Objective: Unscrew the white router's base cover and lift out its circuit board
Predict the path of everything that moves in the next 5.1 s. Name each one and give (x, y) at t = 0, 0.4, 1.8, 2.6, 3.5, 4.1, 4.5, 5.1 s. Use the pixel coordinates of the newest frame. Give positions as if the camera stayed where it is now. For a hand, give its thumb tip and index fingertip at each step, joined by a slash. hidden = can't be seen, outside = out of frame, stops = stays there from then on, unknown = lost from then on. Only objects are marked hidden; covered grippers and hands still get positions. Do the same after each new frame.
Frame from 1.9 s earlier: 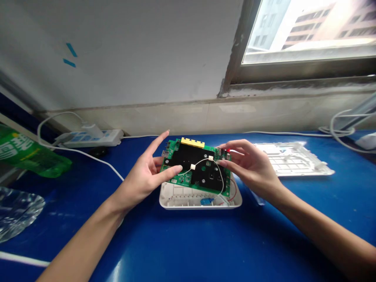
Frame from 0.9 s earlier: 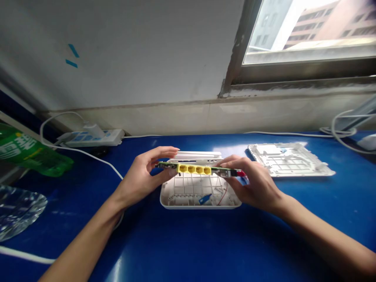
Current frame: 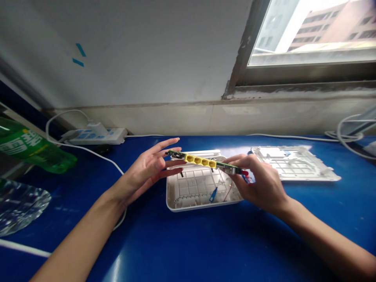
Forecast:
green circuit board: (204, 162) (201, 173) (197, 162) (191, 170) (197, 178) (198, 182) stops
white router housing with antennas: (203, 185) (202, 200) (204, 206) stops
left hand: (168, 154)/(179, 140) (179, 165)/(176, 142) (177, 156)/(174, 159) (178, 158)/(176, 157) (184, 170)/(184, 162) (187, 168)/(189, 164) (187, 172)/(189, 165) (185, 169)/(187, 162)
right hand: (232, 170)/(232, 170) (231, 174)/(223, 168) (218, 166)/(227, 184) (219, 168)/(225, 175) (230, 165)/(231, 168) (229, 166)/(226, 167) (227, 167)/(222, 166) (216, 169)/(215, 165)

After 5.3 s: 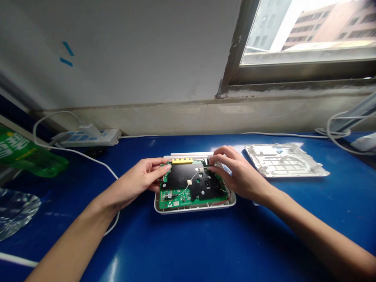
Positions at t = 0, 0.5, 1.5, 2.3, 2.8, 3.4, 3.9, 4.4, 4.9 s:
left hand: (177, 166)/(179, 162) (174, 168)/(171, 158) (165, 170)/(167, 157) (168, 183)/(169, 156) (166, 182)/(170, 157) (165, 183)/(173, 156) (164, 190)/(177, 158) (164, 188)/(178, 159) (168, 188)/(176, 157)
right hand: (211, 166)/(209, 166) (212, 166)/(210, 167) (206, 168)/(209, 170) (207, 165)/(208, 169) (206, 166)/(208, 168) (206, 165)/(207, 158) stops

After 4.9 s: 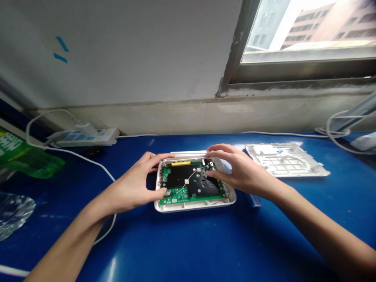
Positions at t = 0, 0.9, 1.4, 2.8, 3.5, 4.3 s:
green circuit board: (192, 183) (192, 182) (224, 192) stops
white router housing with antennas: (196, 205) (195, 208) (203, 201) stops
white perforated base cover: (286, 160) (286, 160) (282, 160) (181, 168) (177, 168) (177, 179)
blue fiber connector: hidden hidden hidden hidden (234, 185) (222, 168)
left hand: (168, 189)/(175, 157) (174, 194)/(179, 159) (231, 220)/(232, 162) (160, 153)/(161, 138) (159, 153)/(161, 140) (162, 156)/(168, 143)
right hand: (208, 172)/(205, 160) (212, 176)/(206, 155) (273, 148)/(273, 139) (230, 178)/(238, 178) (235, 173)/(226, 172) (226, 173)/(226, 172)

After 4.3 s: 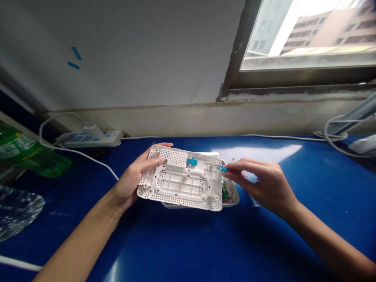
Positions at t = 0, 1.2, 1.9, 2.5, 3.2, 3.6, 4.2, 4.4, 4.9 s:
white perforated base cover: (181, 178) (180, 171) (182, 173) (180, 176) (180, 176) (179, 177) (176, 154) (186, 142) (188, 149)
blue fiber connector: (223, 168) (221, 164) (208, 163) (199, 161) (197, 163) (196, 164) (198, 146) (206, 140) hidden
left hand: (167, 156)/(171, 145) (165, 154)/(167, 142) (167, 154)/(170, 145) (167, 154)/(171, 145) (167, 156)/(170, 147) (166, 156)/(170, 147) (139, 135)/(165, 133) (153, 141)/(173, 144) (146, 138)/(164, 136)
right hand: (227, 174)/(226, 172) (233, 169)/(222, 164) (222, 165)/(216, 168) (213, 160)/(209, 165) (207, 163)/(203, 166) (203, 164)/(200, 166) (208, 149)/(206, 144) (216, 147)/(218, 145) (213, 168)/(223, 159)

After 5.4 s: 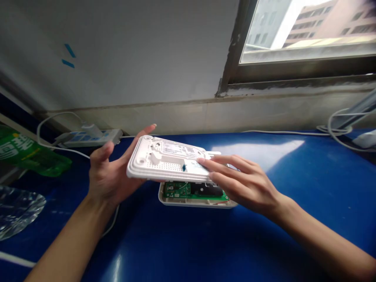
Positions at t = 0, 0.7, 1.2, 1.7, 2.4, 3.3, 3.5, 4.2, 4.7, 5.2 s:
white router housing with antennas: (198, 203) (198, 203) (198, 203) (197, 206) (198, 206) (193, 202) (193, 206) (207, 207) (200, 200) (202, 179)
white perforated base cover: (176, 160) (195, 170) (199, 179) (199, 180) (198, 180) (196, 177) (194, 179) (206, 179) (197, 174) (202, 157)
left hand: (118, 138)/(156, 128) (173, 165)/(166, 133) (170, 157)/(170, 153) (175, 161)/(178, 156) (174, 163)/(175, 158) (173, 157)/(175, 152) (176, 157)/(182, 155) (176, 156)/(180, 150) (173, 153)/(177, 151) (193, 172)/(191, 160)
right hand: (217, 180)/(205, 182) (214, 201)/(201, 156) (218, 211)/(199, 169) (218, 212)/(200, 169) (216, 217)/(197, 171) (211, 211)/(199, 170) (212, 218)/(197, 172) (218, 149)/(213, 146) (213, 162)/(208, 145) (218, 160)/(218, 133)

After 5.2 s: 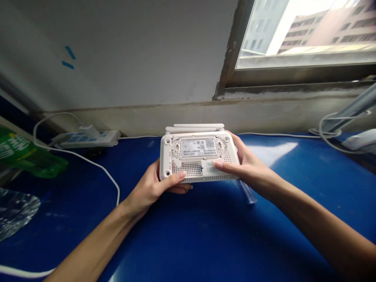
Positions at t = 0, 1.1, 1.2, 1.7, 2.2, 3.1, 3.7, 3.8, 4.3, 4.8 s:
white router housing with antennas: (200, 179) (189, 198) (192, 200) (201, 200) stops
white perforated base cover: (199, 157) (189, 174) (191, 176) (199, 176) (199, 179) stops
clear screwdriver handle: (248, 193) (248, 193) (249, 191) (245, 169) (219, 177) (222, 167) (222, 166) (222, 168) (217, 173) (215, 179)
screwdriver shaft with red collar: hidden (236, 169) (236, 170) (226, 154) (199, 179) (159, 158) (179, 174) (179, 174) (182, 178) (193, 181)
left hand: (191, 172)/(189, 161) (174, 156)/(174, 154) (175, 157)/(174, 156) (178, 165)/(177, 152) (197, 182)/(199, 182) (160, 146)/(165, 146) (188, 174)/(191, 172) (187, 175)/(192, 171) (190, 179)/(194, 175) (197, 183)/(198, 177)
right hand: (215, 160)/(215, 134) (235, 172)/(243, 170) (238, 176)/(239, 171) (227, 161)/(215, 158) (206, 184)/(205, 180) (212, 170)/(211, 165) (214, 172)/(205, 166) (214, 173)/(205, 167) (213, 175)/(203, 173) (208, 184)/(203, 180)

